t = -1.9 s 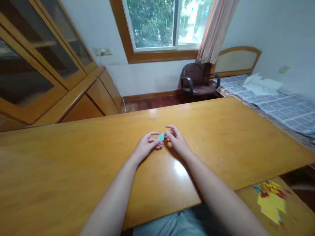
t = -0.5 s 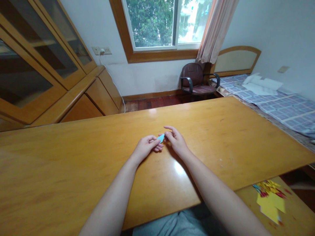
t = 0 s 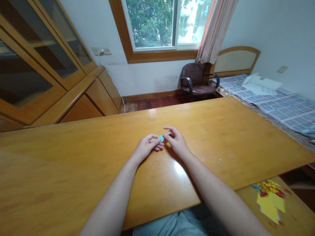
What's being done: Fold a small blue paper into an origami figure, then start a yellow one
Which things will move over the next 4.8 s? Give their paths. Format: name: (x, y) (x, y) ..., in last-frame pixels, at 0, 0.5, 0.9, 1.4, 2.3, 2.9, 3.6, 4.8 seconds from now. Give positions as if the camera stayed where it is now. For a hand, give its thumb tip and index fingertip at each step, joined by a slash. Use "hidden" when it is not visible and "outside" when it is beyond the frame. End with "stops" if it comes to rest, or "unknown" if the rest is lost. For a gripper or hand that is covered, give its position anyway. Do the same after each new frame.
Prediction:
left hand: (162, 140)/(159, 141) (161, 140)/(159, 132) (160, 139)/(159, 132) (162, 142)/(159, 131) (160, 138)/(161, 135) (161, 140)/(159, 142) (161, 141)/(160, 143) (158, 137)/(157, 139)
right hand: (164, 135)/(164, 129) (167, 133)/(166, 128) (166, 133)/(166, 127) (167, 133)/(167, 126) (167, 132)/(168, 126) (167, 132)/(167, 127) (169, 130)/(168, 127) (163, 137)/(164, 132)

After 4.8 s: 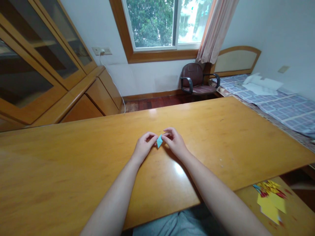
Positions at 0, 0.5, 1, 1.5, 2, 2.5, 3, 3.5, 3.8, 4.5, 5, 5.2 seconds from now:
right hand: (163, 137)/(164, 132) (161, 140)/(161, 132) (161, 141)/(160, 138) (163, 137)/(164, 133) (161, 139)/(161, 138) (161, 138)/(162, 139) (162, 138)/(163, 138) (160, 139)/(160, 134) (161, 139)/(160, 135) (160, 139)/(160, 141) (163, 136)/(162, 139) (163, 136)/(163, 139)

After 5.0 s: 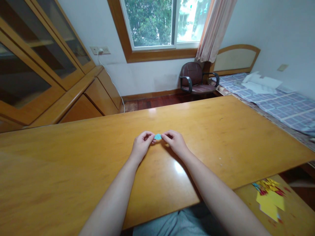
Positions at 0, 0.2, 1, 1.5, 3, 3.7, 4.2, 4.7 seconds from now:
left hand: (155, 135)/(154, 137) (155, 135)/(153, 135) (151, 135)/(152, 132) (152, 134)/(151, 132) (153, 133)/(150, 129) (155, 137)/(153, 130) stops

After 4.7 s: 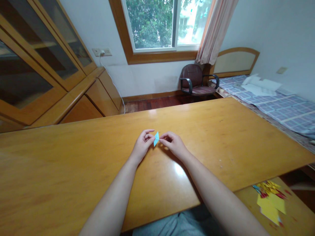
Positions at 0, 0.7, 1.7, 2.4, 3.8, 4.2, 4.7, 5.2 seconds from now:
left hand: (155, 138)/(154, 132) (156, 138)/(155, 132) (157, 139)/(156, 133) (158, 141)/(157, 135) (158, 141)/(158, 139) (159, 141)/(158, 140) (157, 139)/(158, 140) (160, 141)/(156, 136)

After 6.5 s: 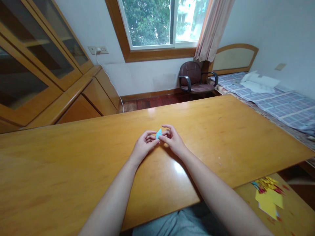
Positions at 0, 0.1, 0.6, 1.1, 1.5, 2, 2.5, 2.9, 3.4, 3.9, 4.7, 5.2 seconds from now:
left hand: (159, 141)/(156, 134) (159, 141)/(156, 135) (160, 141)/(156, 135) (159, 140)/(156, 134) (159, 140)/(156, 134) (159, 139)/(155, 133) (158, 138)/(156, 136) (158, 139)/(157, 140) (160, 140)/(158, 142) stops
right hand: (160, 137)/(162, 127) (160, 137)/(162, 127) (160, 137)/(163, 128) (160, 137)/(162, 128) (160, 137)/(162, 129) (160, 137)/(161, 129) (159, 138)/(162, 132) (160, 139)/(160, 137) (161, 139)/(160, 141) (160, 139)/(160, 139) (160, 139)/(161, 137) (161, 138)/(162, 134)

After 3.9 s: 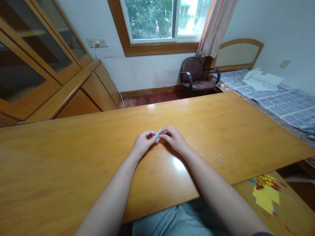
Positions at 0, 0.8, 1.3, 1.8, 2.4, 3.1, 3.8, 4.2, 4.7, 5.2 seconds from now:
right hand: (161, 135)/(160, 136) (160, 135)/(161, 133) (161, 134)/(163, 130) (161, 135)/(163, 127) stops

